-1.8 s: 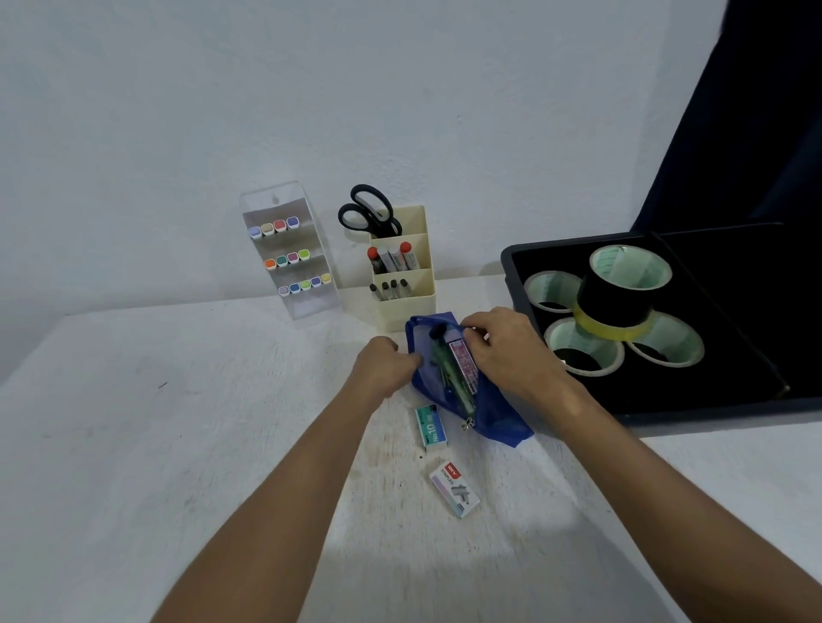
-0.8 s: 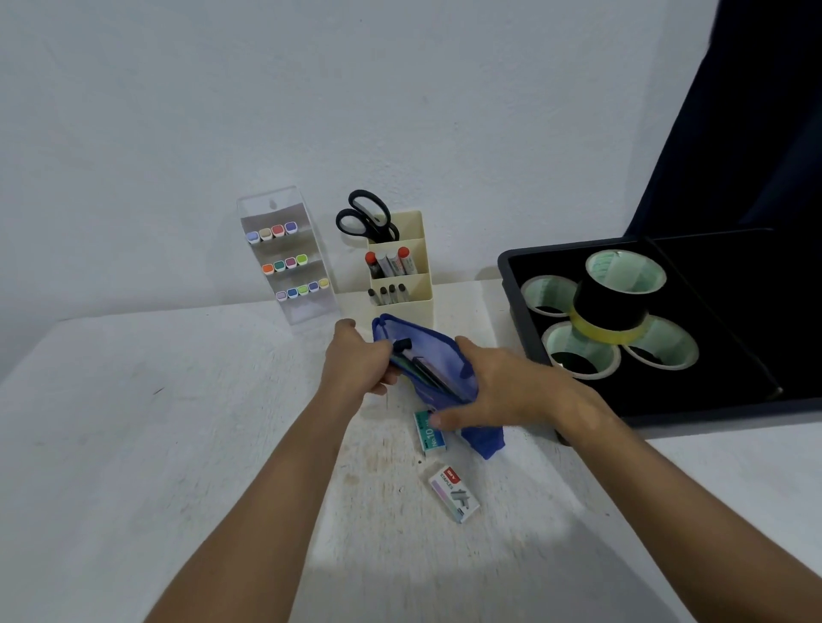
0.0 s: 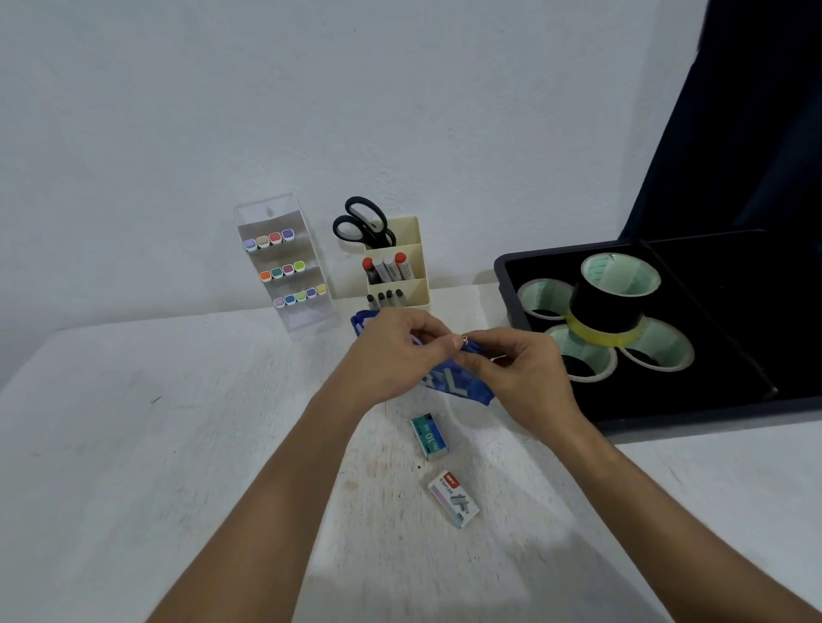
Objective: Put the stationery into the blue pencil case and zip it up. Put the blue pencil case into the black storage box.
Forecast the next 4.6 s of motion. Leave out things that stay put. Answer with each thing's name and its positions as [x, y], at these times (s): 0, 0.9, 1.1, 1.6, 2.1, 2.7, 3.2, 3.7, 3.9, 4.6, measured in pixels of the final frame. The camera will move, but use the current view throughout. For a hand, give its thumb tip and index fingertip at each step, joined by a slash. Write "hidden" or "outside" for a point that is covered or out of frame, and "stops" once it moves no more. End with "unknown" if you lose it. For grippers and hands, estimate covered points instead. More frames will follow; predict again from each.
blue pencil case: [437, 370] [447, 344] [446, 338] [421, 366] [423, 363] [438, 401] [448, 435] [526, 330] [658, 277] [754, 327]
left hand: [459, 333]/[459, 342] [376, 349]/[368, 319] [443, 374]/[436, 327] [420, 358]/[422, 360] [406, 344]/[415, 350] [413, 401]/[423, 398] [424, 397]/[427, 413] [504, 288]/[514, 292] [646, 238]/[644, 232] [772, 316]/[751, 316]
right hand: [457, 353]/[454, 339] [495, 306]/[492, 295] [476, 279]/[473, 258] [412, 374]/[411, 371] [399, 411]/[409, 345] [436, 417]/[446, 398] [433, 426]/[435, 423] [530, 316]/[517, 311] [679, 262]/[654, 252] [768, 329]/[765, 321]

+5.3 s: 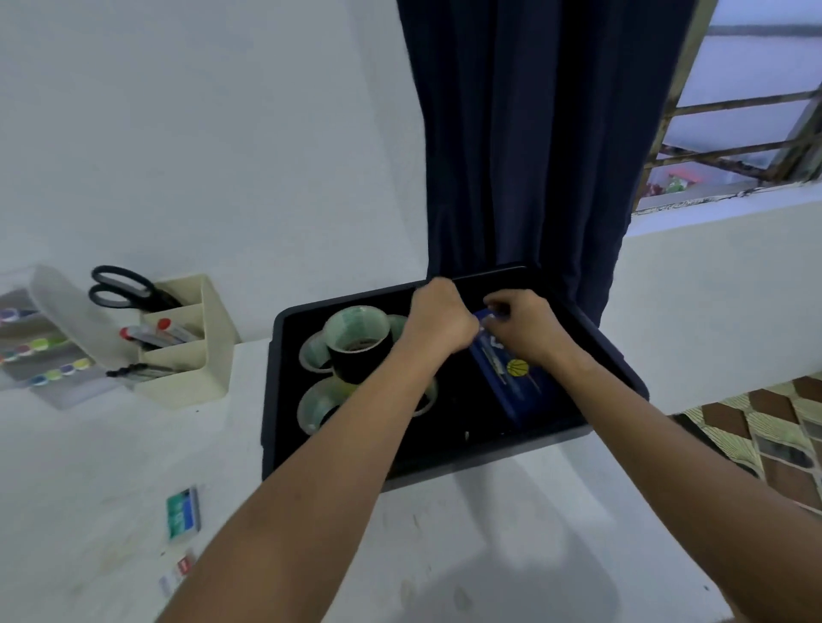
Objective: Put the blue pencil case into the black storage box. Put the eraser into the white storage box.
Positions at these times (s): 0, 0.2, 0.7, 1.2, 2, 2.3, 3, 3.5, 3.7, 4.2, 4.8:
green and blue eraser: [182, 513] [182, 513] [182, 513] [157, 519] [21, 545] outside outside outside outside outside outside
small white box with red label: [177, 573] [177, 573] [177, 573] [165, 584] [90, 519] [63, 493] [6, 404] [19, 392] [12, 394] [3, 394] outside
left hand: [463, 317]/[466, 307] [305, 292]/[322, 270] [144, 525]/[154, 482] [163, 546]/[168, 511] [70, 560]/[68, 506] [51, 533]/[21, 477] [49, 413]/[41, 407] [60, 396]/[70, 399] [54, 399]/[66, 404] [60, 404]/[76, 393] [29, 419]/[47, 402]
right hand: [486, 320]/[485, 300] [365, 299]/[359, 280] [154, 582]/[165, 536] [161, 614]/[165, 545] [97, 544]/[122, 486] [96, 514]/[129, 437] [75, 403]/[83, 389] [87, 388]/[97, 382] [94, 386]/[86, 385] [93, 389]/[95, 391] [67, 411]/[57, 385]

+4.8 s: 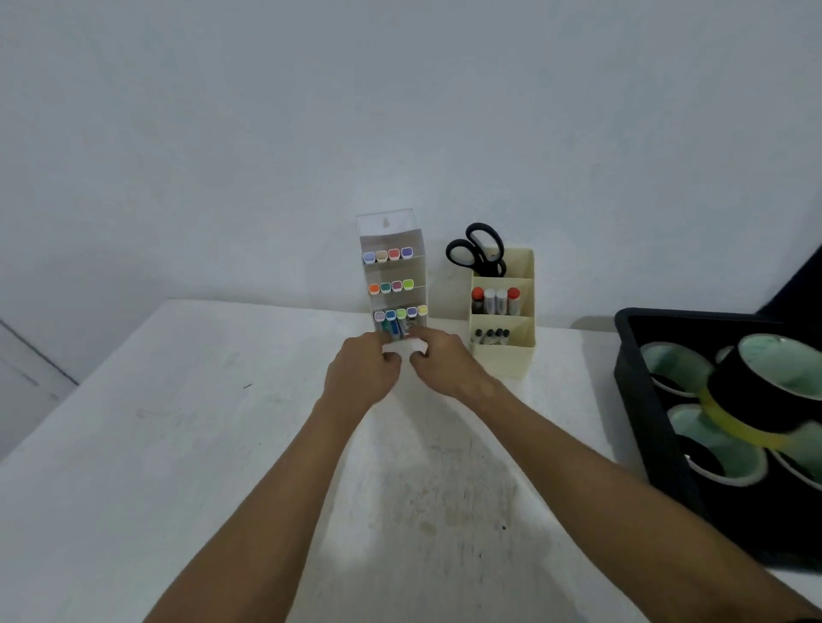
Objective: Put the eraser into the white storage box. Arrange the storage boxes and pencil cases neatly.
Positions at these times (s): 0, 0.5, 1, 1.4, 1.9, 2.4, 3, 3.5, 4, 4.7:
small white box with red label: [414, 328] [452, 319] [452, 319] [452, 319] [452, 319] [452, 319] hidden hidden hidden hidden
translucent white marker organizer: [393, 276] [393, 276] [395, 275] [421, 271] [437, 269] stops
black storage box with tape rolls: [745, 433] [745, 433] [745, 433] [745, 433] [745, 433] [745, 433] [745, 433] outside outside [780, 395]
left hand: [388, 348]/[391, 335] [379, 299]/[365, 291] [377, 282]/[388, 280] [400, 281]/[407, 280] [418, 279]/[424, 278] [417, 280]/[421, 282] [477, 275]/[471, 247] [737, 432]/[704, 386] [687, 461]/[677, 445] [568, 377]/[567, 368]
right hand: [417, 351]/[403, 323] [497, 281]/[483, 276] [528, 315]/[511, 309] [527, 314]/[523, 305] [524, 314]/[523, 304] [524, 313]/[519, 303] [564, 292]/[561, 276] outside outside outside

